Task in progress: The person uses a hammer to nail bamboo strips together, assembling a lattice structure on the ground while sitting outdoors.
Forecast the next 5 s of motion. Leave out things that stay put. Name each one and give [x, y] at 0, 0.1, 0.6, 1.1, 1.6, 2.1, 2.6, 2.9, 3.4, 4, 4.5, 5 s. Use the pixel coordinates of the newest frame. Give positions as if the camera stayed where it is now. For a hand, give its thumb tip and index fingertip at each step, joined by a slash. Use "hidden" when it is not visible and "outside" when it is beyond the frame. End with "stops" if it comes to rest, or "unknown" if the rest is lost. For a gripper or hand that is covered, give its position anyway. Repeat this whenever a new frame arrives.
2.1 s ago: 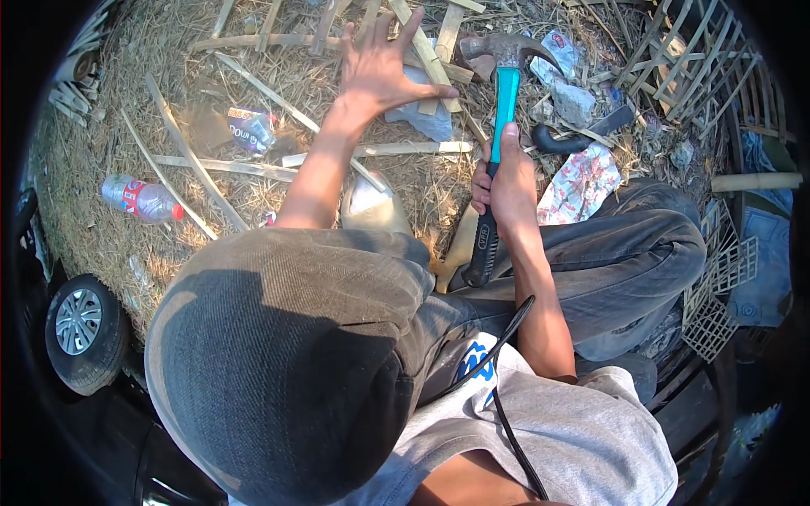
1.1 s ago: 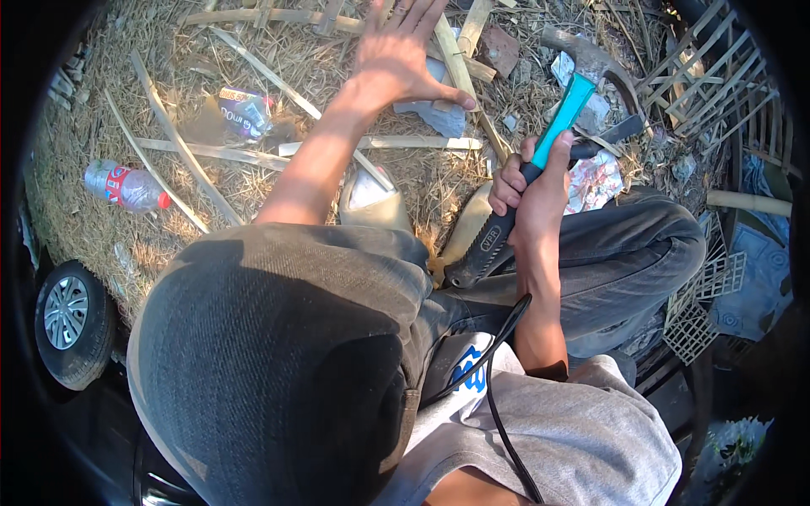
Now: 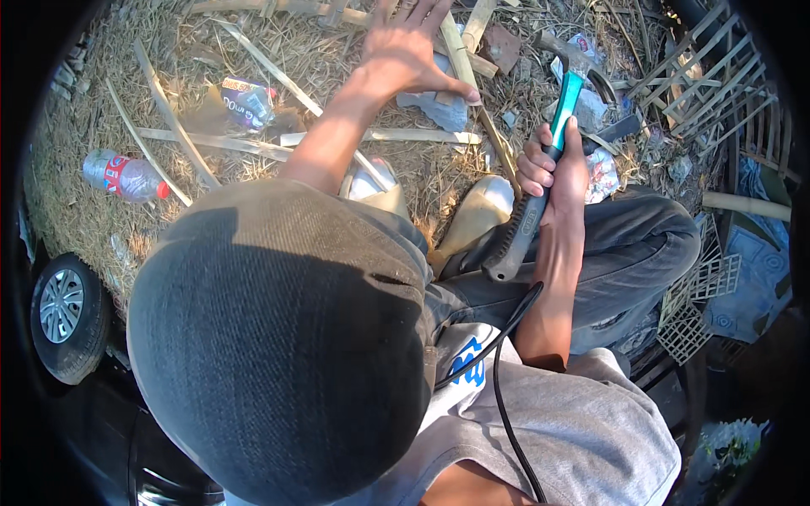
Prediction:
claw hammer with teal and black handle: [554, 139] [513, 148] [543, 147] [487, 161] [532, 147] [541, 132] [577, 137] [528, 127] [558, 122] [512, 127] [512, 121] [594, 163]
bamboo lattice panel with diagonal brace: [354, 13] [353, 14] [349, 18] [351, 20] [354, 22] [355, 18] [355, 15] [350, 13] [352, 15] [347, 15] outside outside
right hand: [576, 118]/[548, 138] [540, 122]/[514, 157] [551, 119]/[517, 157] [516, 126]/[492, 174] [556, 116]/[521, 163] [550, 132]/[520, 171] [579, 138]/[540, 175] [527, 146]/[523, 178] [532, 136]/[522, 158] [515, 121]/[510, 160] [512, 122]/[503, 161] [623, 144]/[581, 162]

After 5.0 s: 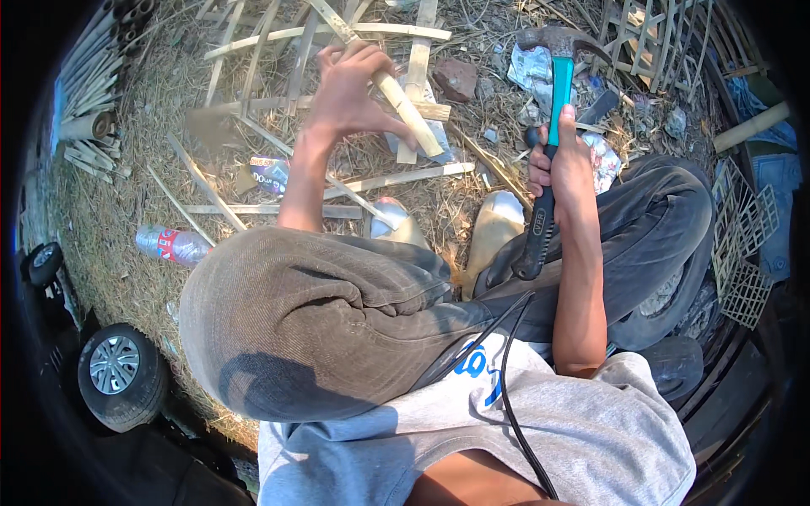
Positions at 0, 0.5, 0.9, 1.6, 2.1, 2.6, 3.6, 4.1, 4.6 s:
claw hammer with teal and black handle: [556, 133] [463, 128] [471, 114] [560, 125] [525, 141] [521, 126] [466, 153] [563, 99] [492, 130]
bamboo lattice panel with diagonal brace: [332, 53] hidden hidden outside [339, 34] [339, 77] [336, 93] [353, 48] outside
right hand: [572, 104]/[545, 138] [472, 97]/[464, 143] [482, 89]/[474, 135] [566, 98]/[550, 126] [527, 130]/[512, 173] [506, 130]/[496, 157] [472, 153]/[480, 180] [568, 88]/[546, 120] [559, 100]/[542, 93]

